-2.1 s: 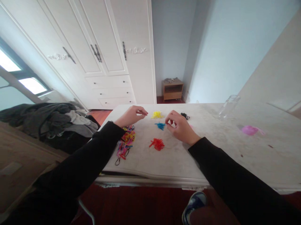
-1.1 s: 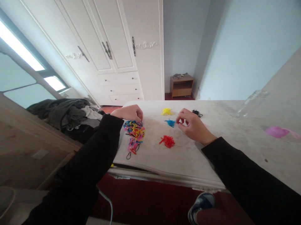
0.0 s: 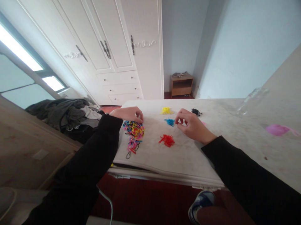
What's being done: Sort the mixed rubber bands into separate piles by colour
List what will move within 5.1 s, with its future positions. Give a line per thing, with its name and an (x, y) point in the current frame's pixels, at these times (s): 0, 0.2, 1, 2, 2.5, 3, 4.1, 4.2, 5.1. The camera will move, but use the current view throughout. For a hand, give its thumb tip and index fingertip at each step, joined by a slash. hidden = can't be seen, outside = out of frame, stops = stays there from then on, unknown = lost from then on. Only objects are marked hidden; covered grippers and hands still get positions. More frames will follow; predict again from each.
left hand: (142, 123)/(142, 123) (143, 126)/(142, 125) (145, 120)/(145, 120) (139, 122)/(142, 121) (139, 122)/(140, 122) (139, 124)/(141, 124) (140, 122)/(145, 122) (140, 122)/(145, 123) (144, 121)/(149, 117)

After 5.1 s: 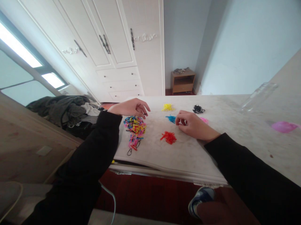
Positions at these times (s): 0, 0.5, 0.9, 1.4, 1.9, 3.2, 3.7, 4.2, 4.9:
pink rubber band: hidden (161, 117) (168, 122) (170, 120) (171, 120) (202, 118) (200, 121) hidden hidden
black rubber band: (146, 115) (160, 118) (168, 122) (166, 122) (168, 121) (168, 121) stops
left hand: (145, 118)/(149, 114) (160, 118)/(161, 111) (169, 124)/(171, 114) (169, 123)/(165, 116) (168, 125)/(167, 119) (168, 124)/(166, 121) stops
right hand: (181, 125)/(178, 127) (177, 122)/(176, 124) (169, 122)/(170, 124) (172, 121)/(172, 124) (173, 120)/(175, 124) (205, 116)/(204, 118) (200, 118)/(199, 122) (198, 115)/(199, 118) (192, 116)/(196, 119)

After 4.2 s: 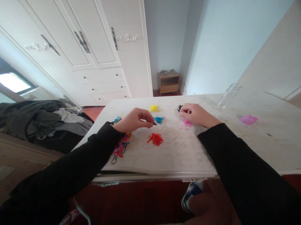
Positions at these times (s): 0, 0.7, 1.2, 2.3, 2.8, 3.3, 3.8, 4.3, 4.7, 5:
black rubber band: (155, 124) (156, 125) (156, 125) (155, 123) (164, 113) (182, 108) hidden hidden hidden hidden
black rubber band: hidden hidden hidden hidden (154, 126) (154, 124) (156, 123) (183, 105) hidden hidden
left hand: (154, 127)/(153, 124) (155, 127)/(154, 124) (155, 128)/(153, 124) (156, 128)/(155, 123) (156, 127)/(154, 123) (155, 127)/(153, 122) (157, 127)/(153, 120) (156, 124)/(153, 121) (157, 122)/(155, 120) (157, 123)/(155, 117)
right hand: (182, 114)/(183, 118) (177, 116)/(180, 119) (177, 117)/(180, 120) (164, 120)/(164, 121) (170, 113)/(169, 115) (185, 107)/(185, 108) (158, 123)/(157, 124) (186, 106)/(186, 108) (180, 108)/(179, 109) (157, 123)/(156, 123)

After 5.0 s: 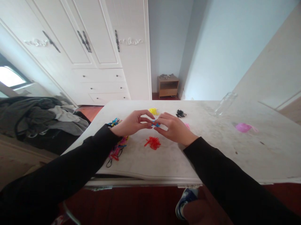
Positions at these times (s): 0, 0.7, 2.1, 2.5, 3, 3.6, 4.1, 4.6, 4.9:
blue rubber band: (153, 126) (159, 122) hidden hidden hidden hidden hidden hidden hidden
pink rubber band: hidden hidden (137, 124) (149, 128) (149, 131) (186, 122) (181, 126) hidden hidden
left hand: (155, 127)/(154, 121) (142, 119)/(140, 119) (139, 127)/(141, 120) (150, 132)/(149, 123) (151, 134)/(153, 123) (151, 129)/(152, 120) stops
right hand: (155, 127)/(154, 127) (161, 121)/(159, 121) (161, 124)/(159, 124) (153, 129)/(152, 129) (152, 131)/(151, 134) (187, 120)/(189, 122) (181, 127)/(181, 126) (180, 131)/(180, 127) (179, 124)/(181, 123)

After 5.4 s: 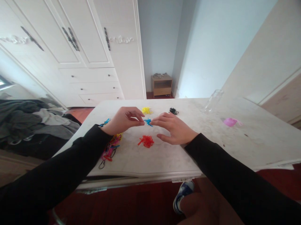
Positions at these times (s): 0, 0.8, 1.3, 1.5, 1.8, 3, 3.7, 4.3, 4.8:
left hand: (146, 125)/(142, 119) (146, 127)/(145, 121) (136, 117)/(138, 114) (134, 115)/(136, 112) (132, 111)/(133, 110) (120, 120)/(119, 116) (119, 120)/(119, 119) (115, 125)/(115, 125) (114, 125)/(114, 125)
right hand: (157, 136)/(149, 127) (151, 143)/(144, 129) (180, 127)/(176, 126) (182, 130)/(179, 132) (181, 126)/(179, 124) (157, 108)/(154, 105) (157, 108)/(154, 108) (156, 109)/(154, 110) (156, 109)/(155, 112)

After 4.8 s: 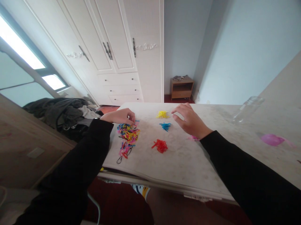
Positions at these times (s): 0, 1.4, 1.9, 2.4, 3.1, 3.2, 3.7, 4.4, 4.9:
blue rubber band: (137, 121) (137, 121) (139, 123) (146, 119) (153, 124) (154, 124) (166, 125) hidden hidden
pink rubber band: hidden hidden hidden (143, 120) (151, 125) (152, 125) (151, 123) (154, 125) (188, 126)
left hand: (133, 125)/(132, 125) (134, 125)/(140, 121) (136, 126)/(140, 122) (144, 122)/(144, 117) (152, 127)/(151, 122) stops
right hand: (173, 115)/(171, 117) (172, 117)/(171, 120) (172, 118)/(171, 121) (171, 119)/(171, 123) (159, 134)/(151, 128) (159, 134)/(152, 128) (166, 124)/(167, 129) (160, 133)/(154, 130) (185, 121)/(190, 128)

